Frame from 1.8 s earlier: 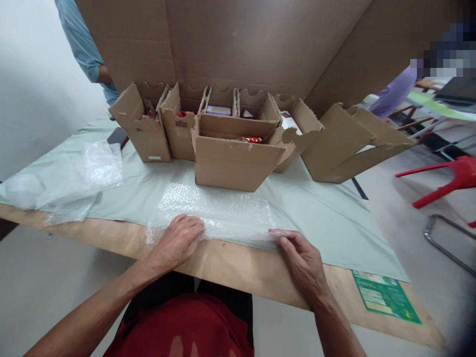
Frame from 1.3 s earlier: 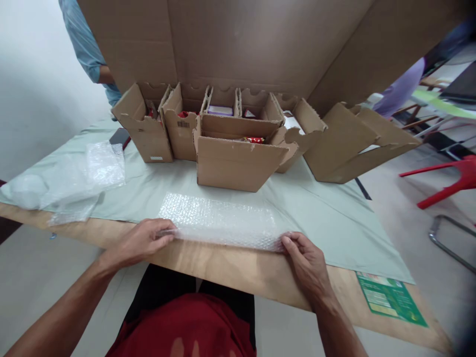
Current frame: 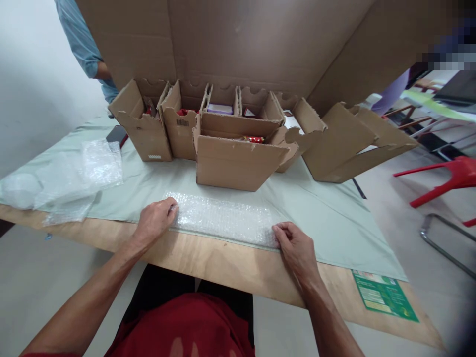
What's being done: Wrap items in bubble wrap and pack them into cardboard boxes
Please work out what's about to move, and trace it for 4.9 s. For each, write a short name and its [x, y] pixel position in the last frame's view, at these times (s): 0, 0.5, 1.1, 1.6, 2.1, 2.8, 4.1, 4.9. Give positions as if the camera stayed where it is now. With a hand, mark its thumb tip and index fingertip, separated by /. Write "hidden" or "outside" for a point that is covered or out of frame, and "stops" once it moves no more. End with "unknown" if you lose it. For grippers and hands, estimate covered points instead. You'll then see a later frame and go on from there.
left hand: [174, 207]/[174, 209] [194, 220]/[199, 211] [215, 232]/[218, 215] [195, 224]/[197, 207] [189, 220]/[190, 204] [188, 221]/[190, 205] [187, 220]/[191, 208] [200, 234]/[205, 221]
right hand: [274, 226]/[273, 231] [273, 226]/[275, 229] [277, 222]/[276, 217] [246, 234]/[242, 217] [266, 220]/[262, 209] [263, 219]/[262, 214] [261, 229]/[259, 216] [260, 231]/[256, 226]

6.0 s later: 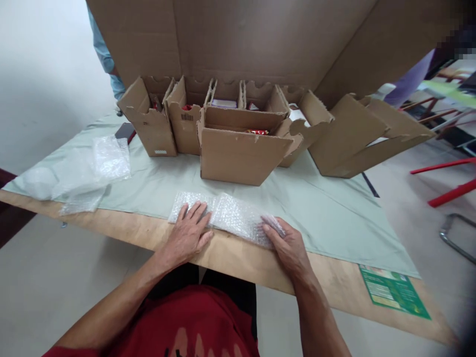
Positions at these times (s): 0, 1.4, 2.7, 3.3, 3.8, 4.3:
bubble wrap sheet: [227, 215] [197, 207] [211, 226] [212, 215] [210, 208] [209, 225]
left hand: [210, 229]/[211, 213] [205, 253]/[208, 222] [199, 233]/[206, 216] [197, 229]/[199, 219] [199, 212]/[198, 204] [205, 225]/[199, 204]
right hand: [263, 224]/[259, 221] [232, 228]/[220, 218] [214, 262]/[209, 263] [221, 245]/[212, 239] [220, 231]/[213, 220] [221, 237]/[221, 219]

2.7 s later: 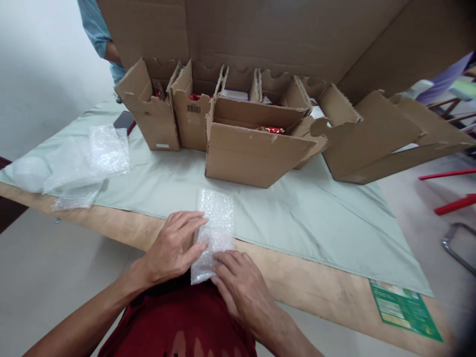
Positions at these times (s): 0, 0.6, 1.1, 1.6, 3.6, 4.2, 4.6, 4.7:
bubble wrap sheet: [215, 233] [216, 220] [215, 212] [212, 231] [277, 150] [287, 154] [298, 156] [302, 157]
cardboard box with snack packets: [254, 145] [254, 145] [254, 145] [254, 145] [254, 145] [253, 151] [225, 138] [251, 144]
left hand: [202, 241]/[210, 222] [199, 234]/[202, 224] [202, 216]/[201, 207] [209, 233]/[202, 207] [211, 155]/[216, 132] [222, 155]/[218, 141] [180, 156]/[178, 132] [194, 162]/[190, 136]
right hand: [217, 272]/[211, 273] [224, 254]/[215, 247] [224, 238]/[217, 225] [226, 246]/[226, 226] [292, 138]/[291, 135] [292, 169]/[288, 165] [287, 168]/[285, 153] [302, 179]/[299, 168]

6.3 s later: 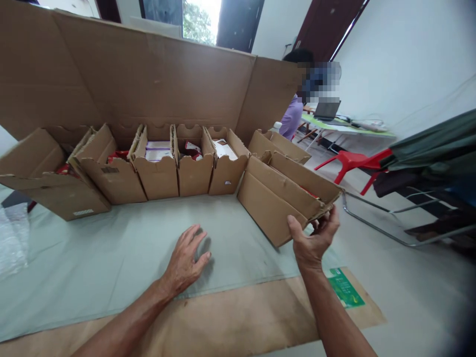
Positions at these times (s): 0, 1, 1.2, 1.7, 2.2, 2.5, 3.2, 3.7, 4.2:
cardboard box with snack packets: [284, 198] [277, 191] [279, 192] [271, 175] [248, 163] stops
cardboard box with white carton: [226, 162] [226, 162] [226, 157] [231, 168] [231, 167] [231, 167] [272, 252] [237, 231] [171, 197]
left hand: [204, 250]/[206, 235] [218, 211]/[228, 191] [227, 169]/[236, 148] [228, 170]/[232, 166] [213, 214]/[225, 194] [180, 238]/[185, 228] [181, 247]/[181, 224] [185, 267]/[177, 228] [135, 237]/[123, 215]
right hand: [286, 217]/[331, 203] [273, 206]/[312, 196] [271, 208]/[310, 200] [253, 195]/[283, 183] [246, 199]/[254, 181] [248, 188]/[250, 169] [341, 326]/[358, 286] [261, 275]/[272, 250] [203, 219]/[205, 202]

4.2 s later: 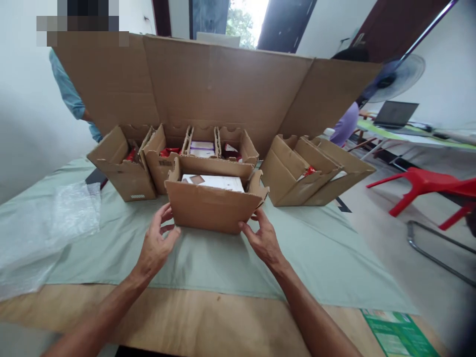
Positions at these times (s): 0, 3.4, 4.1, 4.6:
small bubble wrap pouch: hidden [13, 233] [150, 248] [150, 248]
left hand: [181, 227]/[171, 206] outside/[1, 232] [150, 225]/[144, 206] [68, 207]/[73, 206]
right hand: [241, 223]/[244, 206] [239, 222]/[243, 214] [234, 236]/[236, 232] [231, 236]/[233, 232]

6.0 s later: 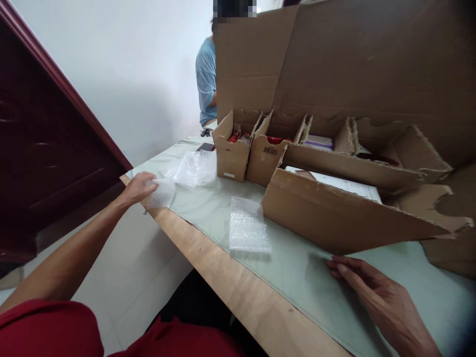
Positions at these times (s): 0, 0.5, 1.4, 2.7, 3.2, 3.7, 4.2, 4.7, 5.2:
small bubble wrap pouch: [249, 226] [249, 226] [249, 226] [249, 226] [249, 226] [189, 190] [182, 193] stops
long bubble wrap strip: [160, 193] [166, 197] [334, 291] [363, 321] [338, 295] [227, 220] [233, 219] stops
large bubble wrap sheet: [195, 169] [195, 169] [195, 169] [295, 286] [303, 277] [310, 270] [315, 264] [317, 283] [299, 295]
left hand: [158, 188]/[158, 185] [151, 185]/[151, 178] [245, 241]/[249, 238] [281, 271]/[262, 254] [284, 270]/[290, 254] [204, 206]/[206, 208] [255, 243]/[255, 221] [276, 253]/[286, 249] [269, 246]/[270, 224]
right hand: [336, 265]/[332, 261] [336, 265]/[331, 259] [364, 293]/[370, 304] [403, 349]/[357, 249] unknown

